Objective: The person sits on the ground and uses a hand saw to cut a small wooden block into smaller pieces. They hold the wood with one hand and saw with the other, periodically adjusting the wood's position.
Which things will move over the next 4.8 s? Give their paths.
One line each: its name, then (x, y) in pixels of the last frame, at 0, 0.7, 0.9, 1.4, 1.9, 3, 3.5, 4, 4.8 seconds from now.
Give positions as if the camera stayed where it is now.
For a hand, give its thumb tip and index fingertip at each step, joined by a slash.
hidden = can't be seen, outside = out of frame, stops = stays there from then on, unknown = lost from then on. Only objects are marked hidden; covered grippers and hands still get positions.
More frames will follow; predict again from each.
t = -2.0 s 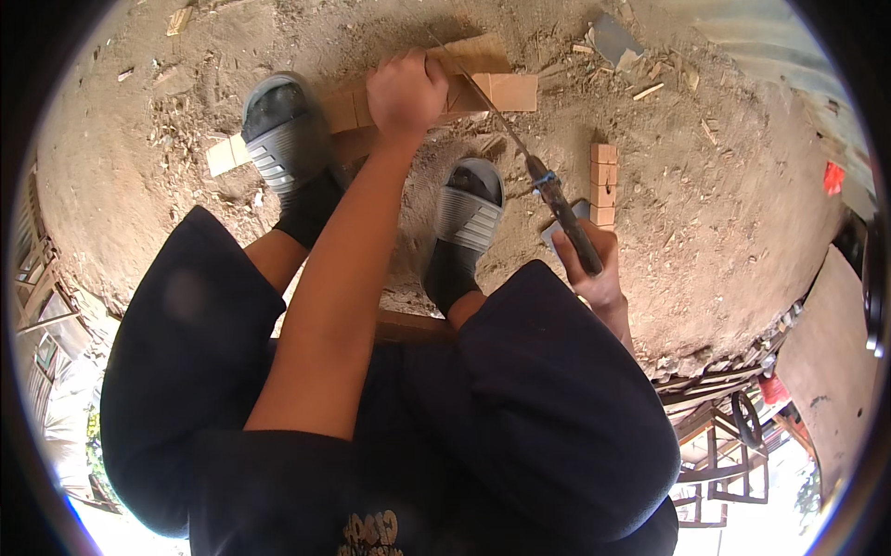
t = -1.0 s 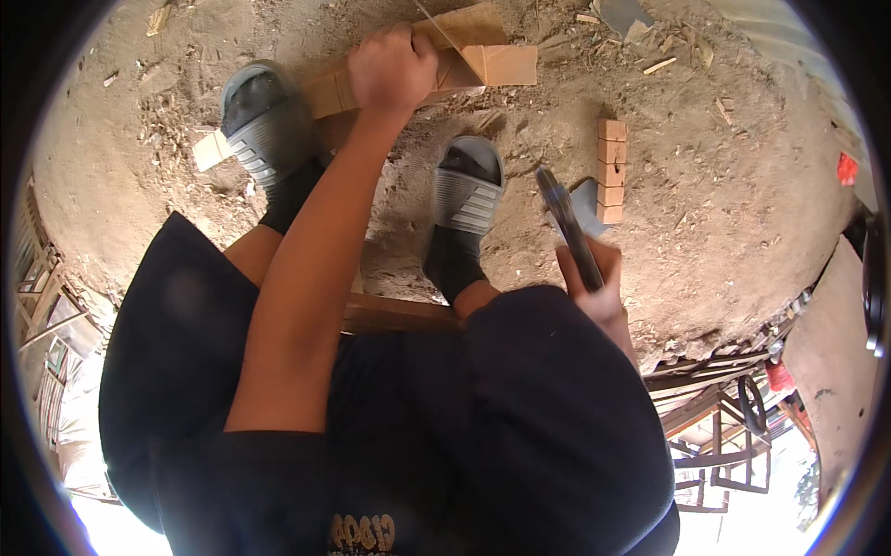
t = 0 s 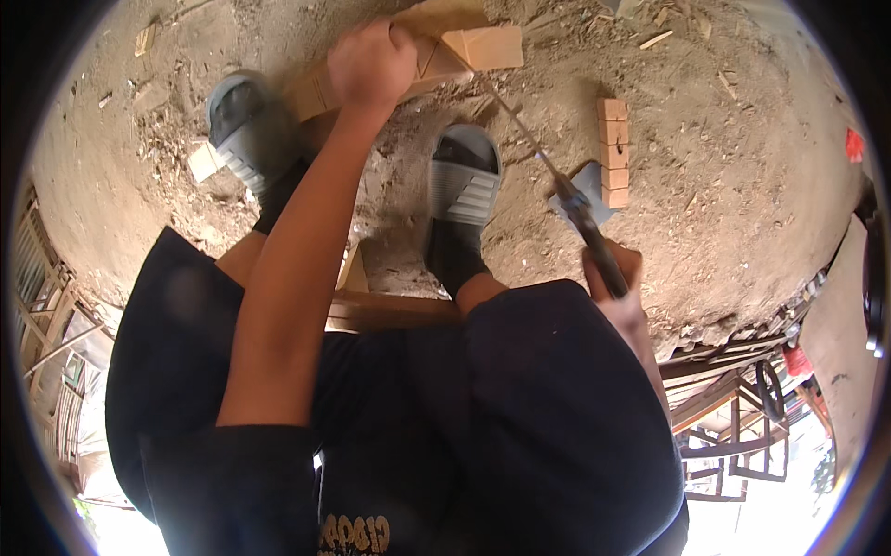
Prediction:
hand saw: (540, 153) (498, 88) (526, 135) (554, 150) (550, 138) (546, 135) (543, 136) (535, 117) (560, 153)
curved wooden piece with saw cuts: (331, 83) (331, 75) (326, 77) (342, 78) (332, 79) (349, 74) stops
left hand: (397, 31)/(390, 35) (396, 24)/(383, 29) (394, 21)/(384, 30) (412, 32)/(389, 27) (392, 24)/(381, 30) (395, 102)/(365, 33) (403, 97)/(371, 45) (403, 97)/(368, 47) (403, 90)/(365, 39)
right hand: (569, 233)/(571, 243) (548, 180)/(550, 189) (582, 242)/(585, 252) (589, 241)/(582, 239) (594, 250)/(586, 243) (591, 231)/(591, 238) (583, 233)/(586, 248) (582, 202)/(585, 216) (606, 247)/(607, 257)

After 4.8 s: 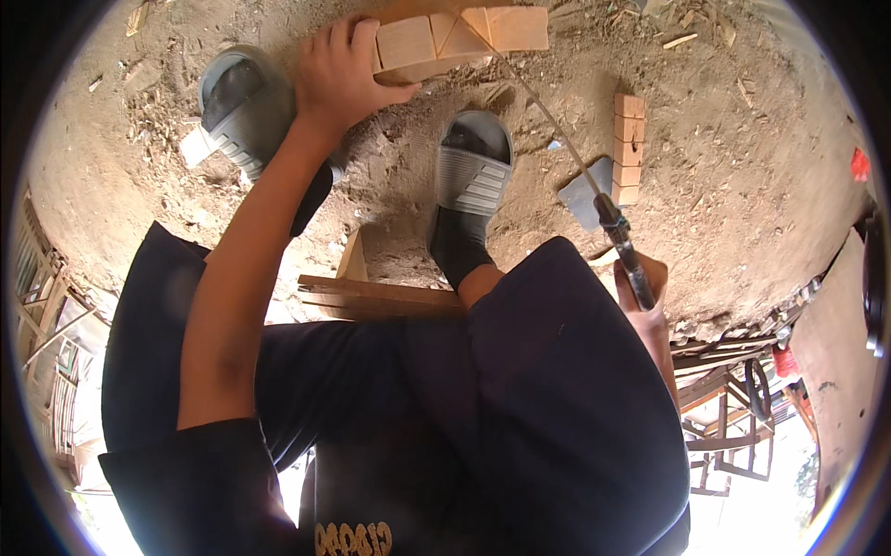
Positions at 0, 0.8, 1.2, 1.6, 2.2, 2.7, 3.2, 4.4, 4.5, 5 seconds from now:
hand saw: (574, 153) (538, 105) (526, 86) (559, 115) (544, 127) (553, 128) (573, 152) (524, 93) (557, 132) (575, 145)
right hand: (614, 252)/(614, 262) (585, 196)/(590, 210) (571, 179)/(574, 184) (596, 206)/(595, 213) (590, 219)/(591, 228) (597, 218)/(598, 229) (613, 241)/(613, 252) (571, 189)/(572, 193) (600, 230)/(602, 241) (616, 239)/(621, 254)

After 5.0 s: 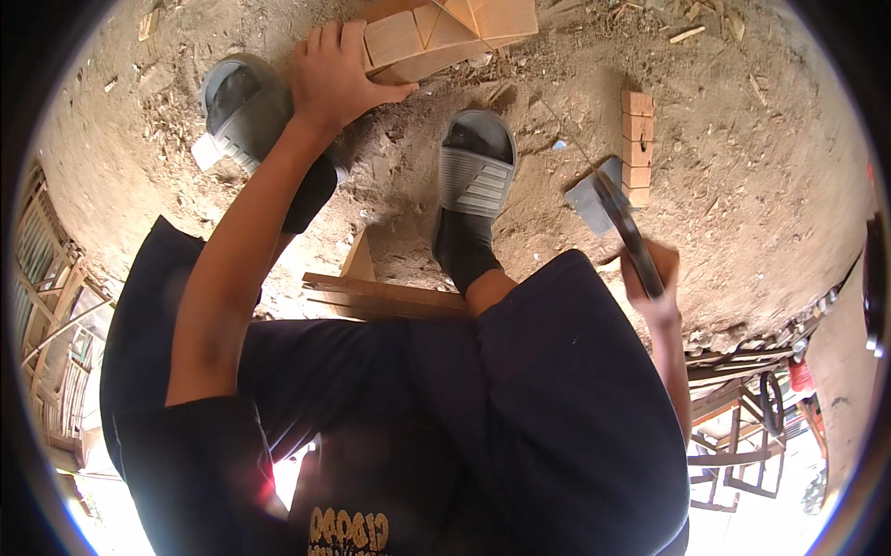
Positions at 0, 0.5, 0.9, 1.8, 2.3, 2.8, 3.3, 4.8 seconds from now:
hand saw: (574, 142) (577, 155) (569, 142) (573, 143) (578, 153) (583, 155) (587, 156) (573, 153)
right hand: (618, 240)/(623, 255) (616, 243)/(620, 258) (605, 230)/(608, 243) (611, 233)/(609, 242) (615, 247)/(614, 260) (620, 247)/(620, 258) (621, 245)/(624, 257) (609, 232)/(608, 240)

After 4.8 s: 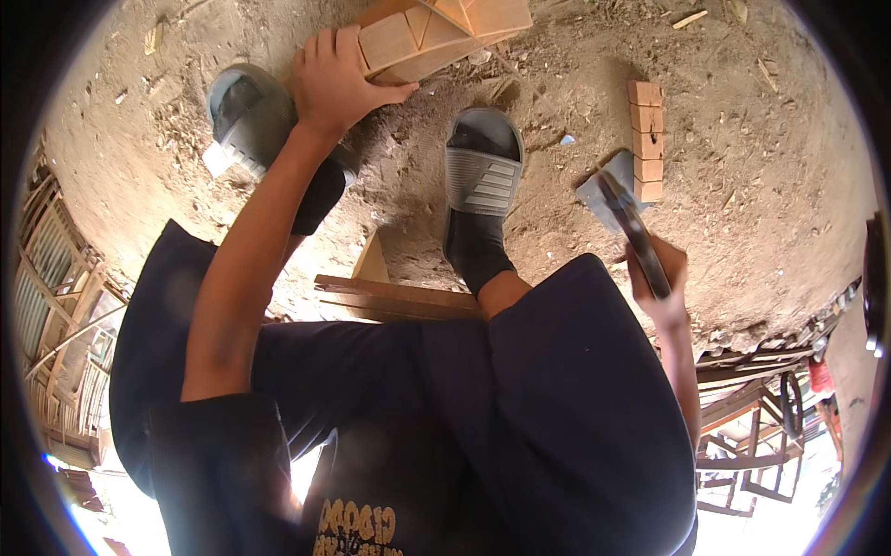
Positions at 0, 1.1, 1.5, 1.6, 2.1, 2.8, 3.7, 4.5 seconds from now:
hand saw: (579, 147) (565, 116) (571, 130) (540, 90) (542, 108) (578, 158) (567, 120) (581, 144)
right hand: (620, 228)/(619, 236) (609, 207)/(613, 224) (611, 215)/(617, 232) (590, 189)/(595, 203) (597, 198)/(598, 211) (618, 241)/(616, 246) (610, 206)/(612, 220) (628, 251)/(632, 267)

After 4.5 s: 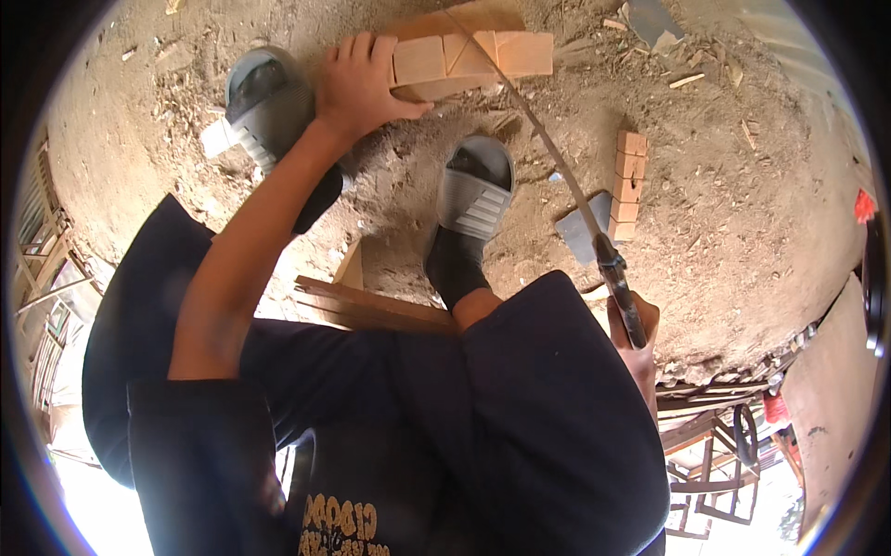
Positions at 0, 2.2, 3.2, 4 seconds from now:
hand saw: (575, 188) (573, 204) (554, 146) (577, 196)
right hand: (604, 288)/(606, 302) (605, 294)/(604, 304) (584, 235)/(583, 246) (595, 269)/(595, 279)

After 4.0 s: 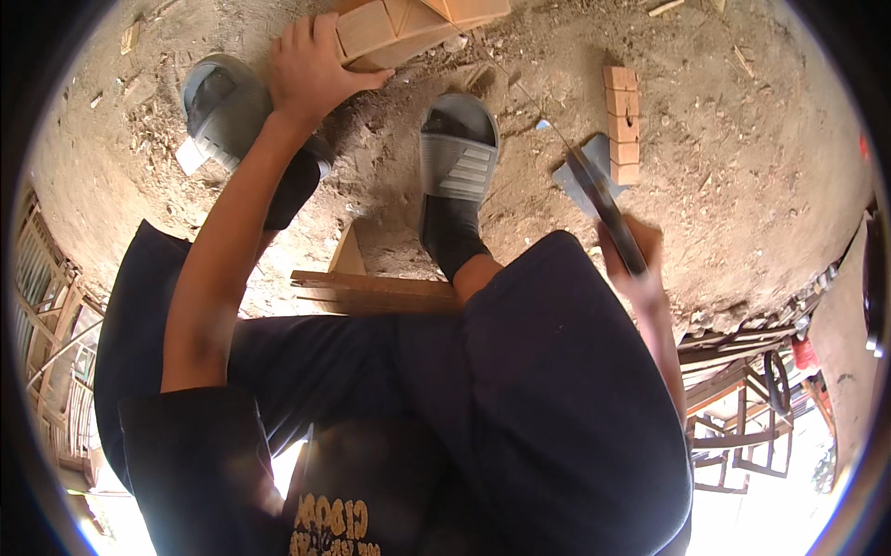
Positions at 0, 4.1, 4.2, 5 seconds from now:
hand saw: (560, 136) (620, 102) stops
left hand: (376, 65)/(335, 23) (215, 142)/(215, 114) (214, 141)/(214, 113) (213, 130)/(218, 110)
right hand: (595, 212)/(596, 223) (545, 179)/(545, 187) (543, 181)/(544, 188) unknown

